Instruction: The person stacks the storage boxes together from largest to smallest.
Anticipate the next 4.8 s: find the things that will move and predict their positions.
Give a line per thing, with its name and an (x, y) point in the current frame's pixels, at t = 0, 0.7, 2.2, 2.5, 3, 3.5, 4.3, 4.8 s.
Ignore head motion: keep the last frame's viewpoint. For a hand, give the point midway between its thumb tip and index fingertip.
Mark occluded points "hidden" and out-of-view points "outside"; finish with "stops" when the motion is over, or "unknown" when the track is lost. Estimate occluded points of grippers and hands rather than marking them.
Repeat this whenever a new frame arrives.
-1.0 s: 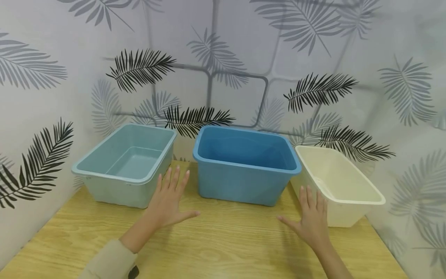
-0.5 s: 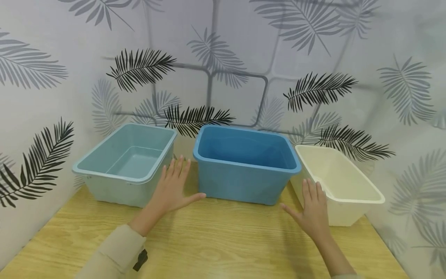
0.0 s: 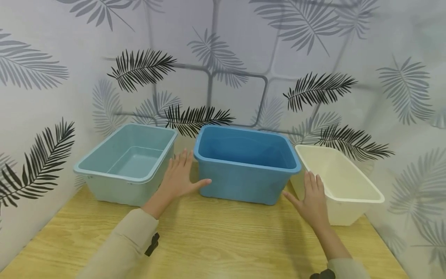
left hand: (203, 163) (206, 157) (207, 161) (206, 162) (206, 158) stops
right hand: (290, 179) (289, 169) (284, 167) (284, 168) (283, 165) stops

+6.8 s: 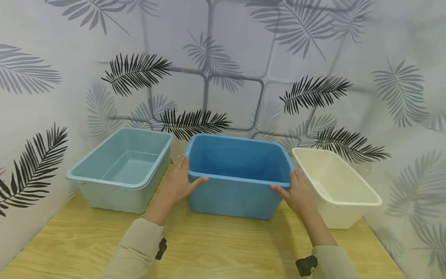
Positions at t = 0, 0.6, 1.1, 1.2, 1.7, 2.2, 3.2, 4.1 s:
large blue storage box: (238, 176) (239, 176) (238, 178) (238, 178) (237, 180) (237, 181) (237, 185) (237, 187)
right hand: (279, 174) (278, 175) (278, 176) (278, 176) (278, 179) (278, 181) (279, 185) (279, 188)

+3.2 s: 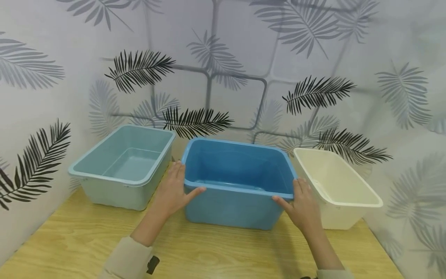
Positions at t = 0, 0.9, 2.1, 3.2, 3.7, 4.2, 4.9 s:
large blue storage box: (238, 184) (238, 186) (237, 190) (238, 189) (239, 190) (239, 192) (239, 195)
left hand: (198, 172) (197, 176) (196, 179) (196, 179) (197, 180) (197, 181) (196, 186)
right hand: (280, 184) (281, 188) (281, 191) (281, 191) (282, 191) (283, 194) (285, 198)

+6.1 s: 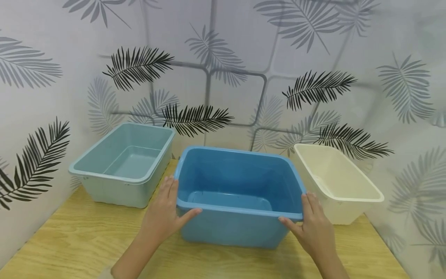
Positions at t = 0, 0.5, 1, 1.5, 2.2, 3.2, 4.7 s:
left hand: (193, 190) (192, 190) (189, 191) (176, 195) (145, 188) (134, 178) (132, 185)
right hand: (288, 201) (286, 201) (289, 196) (261, 203) (207, 226) (161, 208) (144, 192)

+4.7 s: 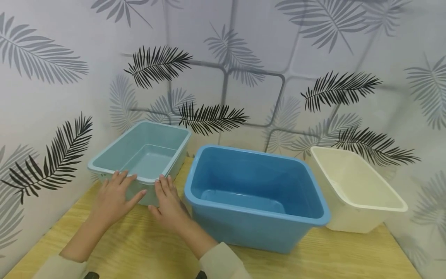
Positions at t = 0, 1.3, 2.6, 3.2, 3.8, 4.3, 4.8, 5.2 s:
left hand: (149, 180) (135, 188) (139, 188) (146, 196) (148, 194) (140, 195) (131, 197) (138, 192)
right hand: (160, 188) (152, 198) (151, 196) (159, 189) (159, 190) (154, 192) (149, 194) (152, 188)

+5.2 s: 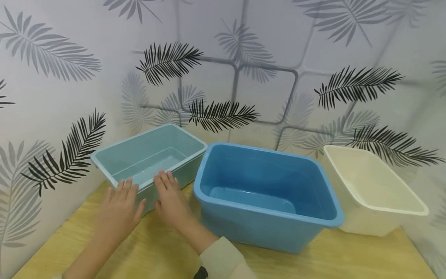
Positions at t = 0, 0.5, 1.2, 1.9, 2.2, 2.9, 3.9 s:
left hand: (149, 188) (162, 187) (152, 189) (143, 191) (140, 191) (147, 191) (138, 191)
right hand: (162, 185) (172, 181) (167, 183) (163, 187) (160, 189) (172, 183) (169, 187)

